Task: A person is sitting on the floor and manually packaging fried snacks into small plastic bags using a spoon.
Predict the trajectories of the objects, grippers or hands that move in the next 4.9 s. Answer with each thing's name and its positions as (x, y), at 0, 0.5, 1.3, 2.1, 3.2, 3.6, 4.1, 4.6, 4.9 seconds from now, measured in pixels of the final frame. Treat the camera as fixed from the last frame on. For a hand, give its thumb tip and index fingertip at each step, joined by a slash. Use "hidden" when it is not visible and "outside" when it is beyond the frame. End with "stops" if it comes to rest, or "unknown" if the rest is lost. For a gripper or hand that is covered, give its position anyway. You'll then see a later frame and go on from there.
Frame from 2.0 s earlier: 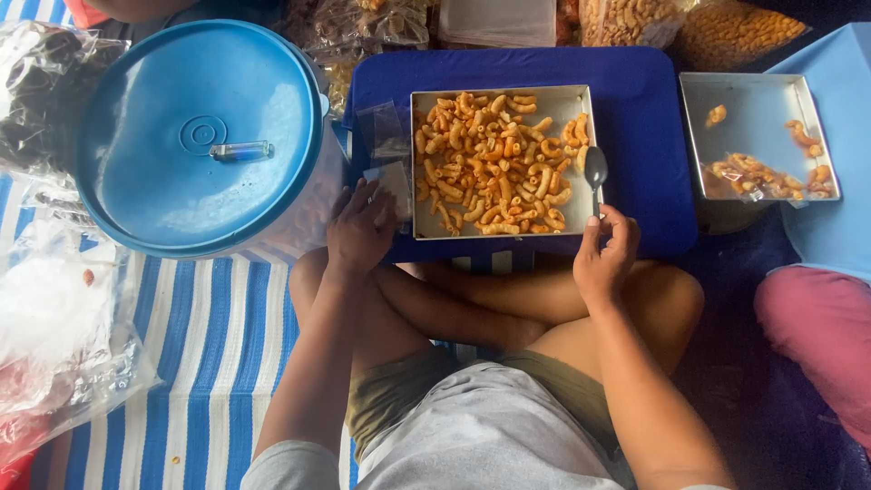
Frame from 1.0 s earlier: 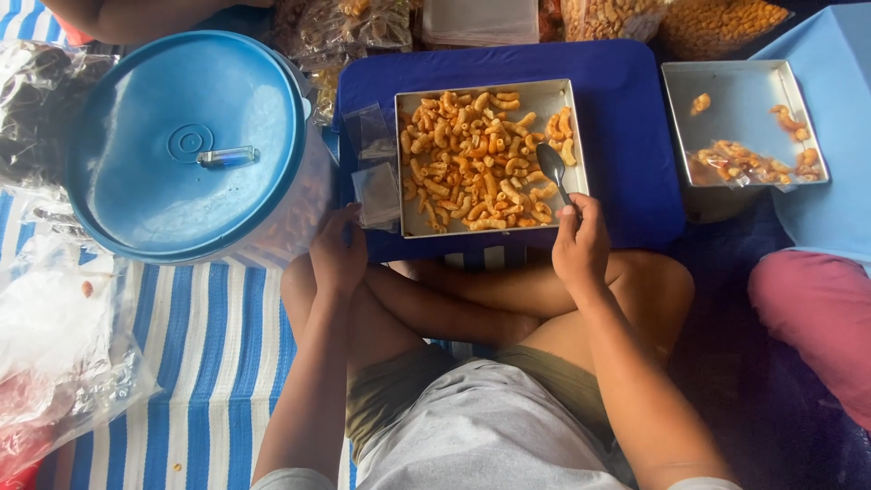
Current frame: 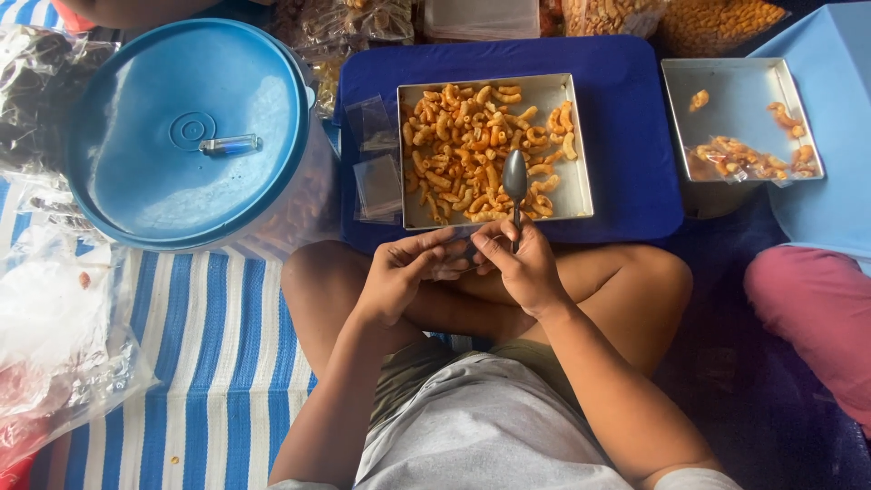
metal spoon: (516, 195) (518, 202) (501, 191) (489, 193) (484, 187) (503, 179) (511, 185) (513, 186) (523, 185)
small clear plastic bag: (460, 245) (461, 245) (468, 207) (460, 210) (461, 227) (473, 228) (458, 236) stops
left hand: (440, 249)/(450, 229) (454, 241)/(449, 239) (463, 223)/(464, 208) (455, 218)/(450, 214) (459, 240)/(449, 211) (464, 246)/(465, 222) (436, 223)/(446, 211) (454, 228)/(455, 219) (450, 235)/(453, 196)
right hand: (479, 234)/(509, 239) (480, 227)/(513, 244) (489, 212)/(519, 235) (455, 220)/(495, 238) (461, 233)/(495, 236) (475, 231)/(502, 225) (474, 234)/(507, 229) (466, 242)/(512, 231) (468, 225)/(509, 228)

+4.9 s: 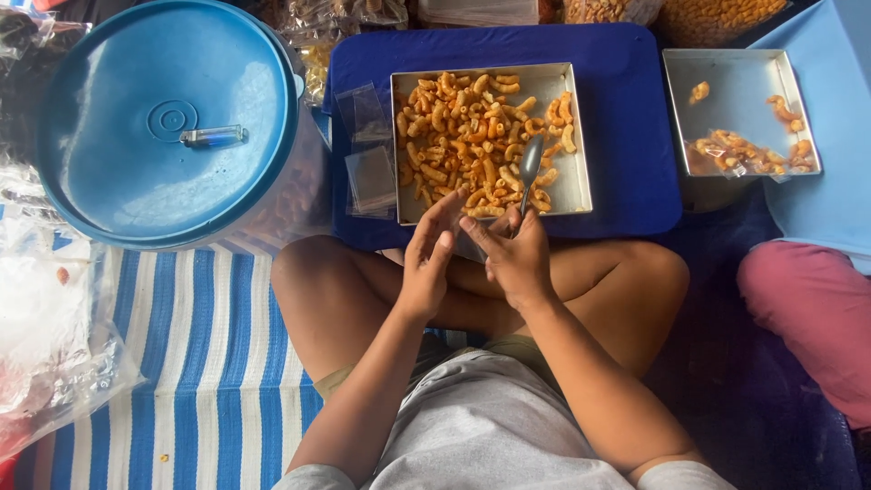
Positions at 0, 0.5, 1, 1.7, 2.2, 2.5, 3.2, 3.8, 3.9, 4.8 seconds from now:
metal spoon: (527, 181) (514, 194) (573, 146) (501, 153) (498, 166) (464, 175) (472, 161) (467, 181) (466, 179) (507, 174)
small clear plastic bag: (465, 241) (457, 229) (396, 227) (395, 204) (427, 175) (439, 178) (448, 168) (454, 190) (455, 190) (415, 185)
left hand: (452, 232)/(455, 192) (426, 201)/(446, 189) (354, 200)/(375, 188) (362, 181)/(375, 167) (389, 150)/(402, 142) (404, 156)/(419, 146) (430, 145)/(431, 130) (434, 169)/(439, 169) (438, 169)/(444, 173) (395, 173)/(382, 182)
right hand: (470, 221)/(511, 225) (453, 224)/(490, 231) (595, 157)/(593, 157) (523, 158)/(511, 155) (528, 168)/(511, 161) (494, 184)/(483, 174) (499, 171)/(488, 161) (498, 185)/(475, 183) (501, 183)/(480, 181) (521, 179)/(514, 175)

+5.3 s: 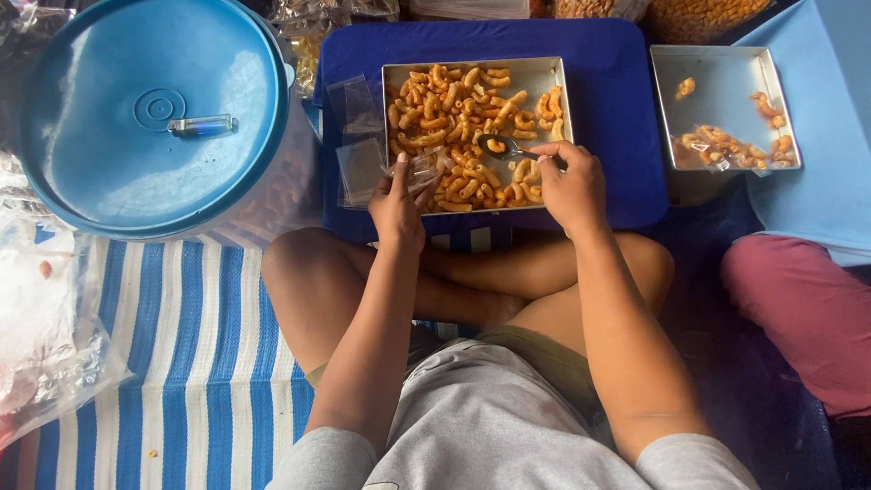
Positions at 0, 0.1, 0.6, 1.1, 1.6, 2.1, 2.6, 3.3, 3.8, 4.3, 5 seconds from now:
metal spoon: (514, 150) (514, 149) (474, 156) (506, 164) (509, 156) (502, 147) (500, 144) (485, 161) (474, 149) (512, 145) (492, 140)
small clear plastic bag: (423, 173) (430, 173) (446, 175) (414, 165) (418, 167) (414, 169) (414, 168) (451, 170) (446, 172) (401, 166) (413, 171)
left hand: (403, 158)/(401, 165) (411, 158)/(410, 164) (428, 160)/(434, 168) (389, 164)/(392, 166) (396, 166)/(401, 166) (393, 164)/(393, 167) (395, 162)/(398, 162) (429, 165)/(433, 169) (418, 156)/(427, 164) (371, 163)/(387, 164) (386, 159)/(395, 161)
right hand: (540, 163)/(530, 155) (539, 160)/(529, 153) (507, 162)/(492, 153) (525, 170)/(521, 168) (530, 165)/(522, 162) (522, 150)/(517, 148) (522, 155)/(513, 148) (509, 161)/(500, 155) (509, 149)/(487, 146) (531, 153)/(525, 149) (513, 150)/(505, 144)

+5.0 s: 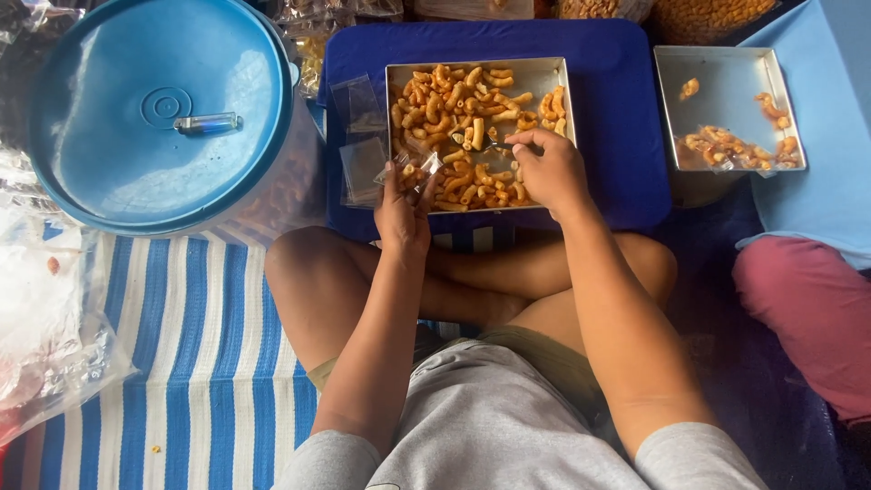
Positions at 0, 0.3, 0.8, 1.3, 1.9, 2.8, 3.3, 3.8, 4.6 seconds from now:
metal spoon: (493, 143) (485, 150) (492, 133) (516, 158) (502, 136) (496, 153) (501, 136) (500, 125) (508, 157)
small clear plastic bag: (415, 173) (439, 177) (448, 167) (418, 164) (427, 161) (458, 169) (458, 161) (454, 153) (409, 159)
left hand: (388, 161)/(397, 163) (416, 161)/(421, 165) (421, 158)/(429, 162) (393, 158)/(395, 165) (405, 156)/(409, 161) (440, 160)/(442, 165) (432, 156)/(435, 158) (431, 159)/(437, 156) (389, 169)/(402, 156)
right hand: (514, 152)/(506, 146) (511, 151)/(502, 145) (522, 138)/(510, 132) (533, 155)/(526, 153) (525, 143)/(516, 136) (523, 154)/(514, 151) (526, 144)/(519, 136) (532, 137)/(516, 126) (530, 162)/(522, 159)

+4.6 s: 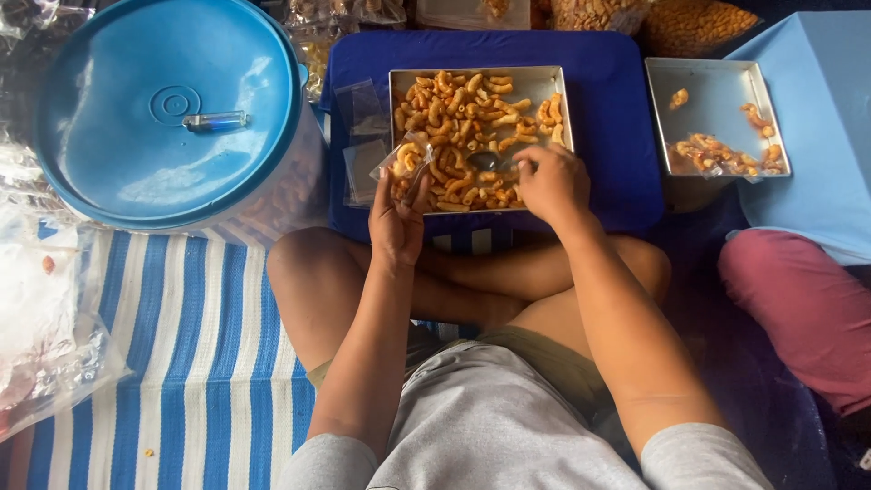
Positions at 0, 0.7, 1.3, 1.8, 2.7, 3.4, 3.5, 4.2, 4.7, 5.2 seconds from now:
metal spoon: (502, 162) (481, 147) (516, 135) (489, 143) (493, 135) (481, 138) (495, 124) (480, 151) (471, 152) (492, 140)
small clear plastic bag: (406, 163) (394, 169) (418, 162) (445, 165) (450, 166) (448, 164) (445, 160) (440, 163) stops
left hand: (386, 173)/(398, 160) (372, 180)/(382, 170) (398, 169)/(403, 159) (424, 161)/(429, 154) (425, 160)/(430, 152) (430, 162)/(434, 152) (427, 162)/(431, 152) (432, 159)/(425, 151) (432, 163)/(430, 149) (433, 163)/(432, 155)
right hand: (524, 167)/(516, 164) (501, 155)/(494, 150) (536, 144)/(529, 138) (513, 152)/(503, 142) (522, 148)/(508, 138) (511, 153)/(493, 147) (524, 143)/(508, 130) (508, 163)/(491, 157) (505, 160)/(488, 157) (524, 151)/(503, 144)

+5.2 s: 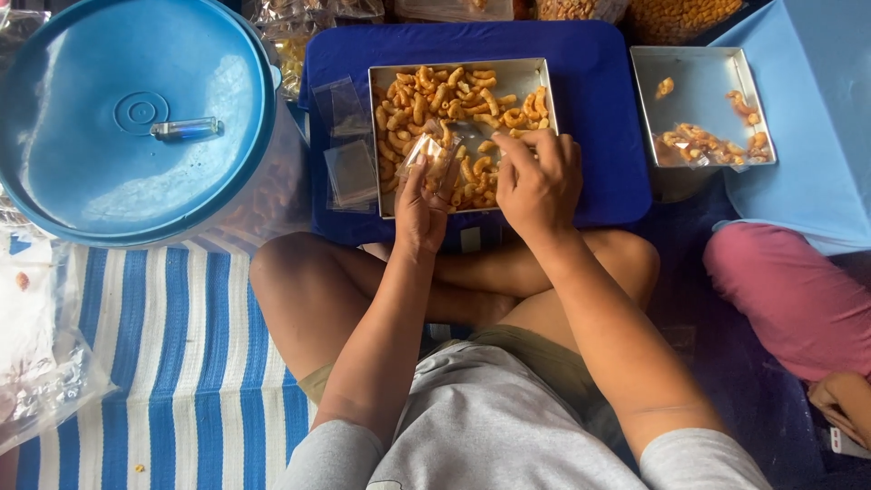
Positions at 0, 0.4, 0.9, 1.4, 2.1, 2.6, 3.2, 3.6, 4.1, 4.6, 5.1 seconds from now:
metal spoon: (480, 136) (475, 143) (473, 134) (471, 135) (476, 140) (492, 153) (518, 174) (715, 94) (701, 117) (603, 151) (549, 148)
small clear plastic bag: (431, 165) (435, 162) (442, 160) (442, 161) (442, 161) (467, 177) (502, 189) (674, 107) (674, 136) (680, 119) (680, 119)
left hand: (422, 160)/(421, 152) (427, 155)/(425, 141) (423, 155)/(432, 140) (423, 156)/(430, 139) (409, 155)/(434, 135) (456, 166)/(462, 152) (483, 182)/(483, 167) (494, 264)/(505, 242) (442, 281)/(448, 265) (429, 274)/(432, 264) (442, 273)/(442, 263)
right hand: (513, 147)/(492, 140) (507, 150)/(485, 145) (507, 146)/(488, 135) (508, 151)/(487, 140) (510, 151)/(491, 140) (490, 155)/(495, 155) (520, 179)/(517, 187) (701, 118)/(692, 120) (680, 131)/(690, 145) (614, 184)/(621, 158) (582, 165)/(573, 157)

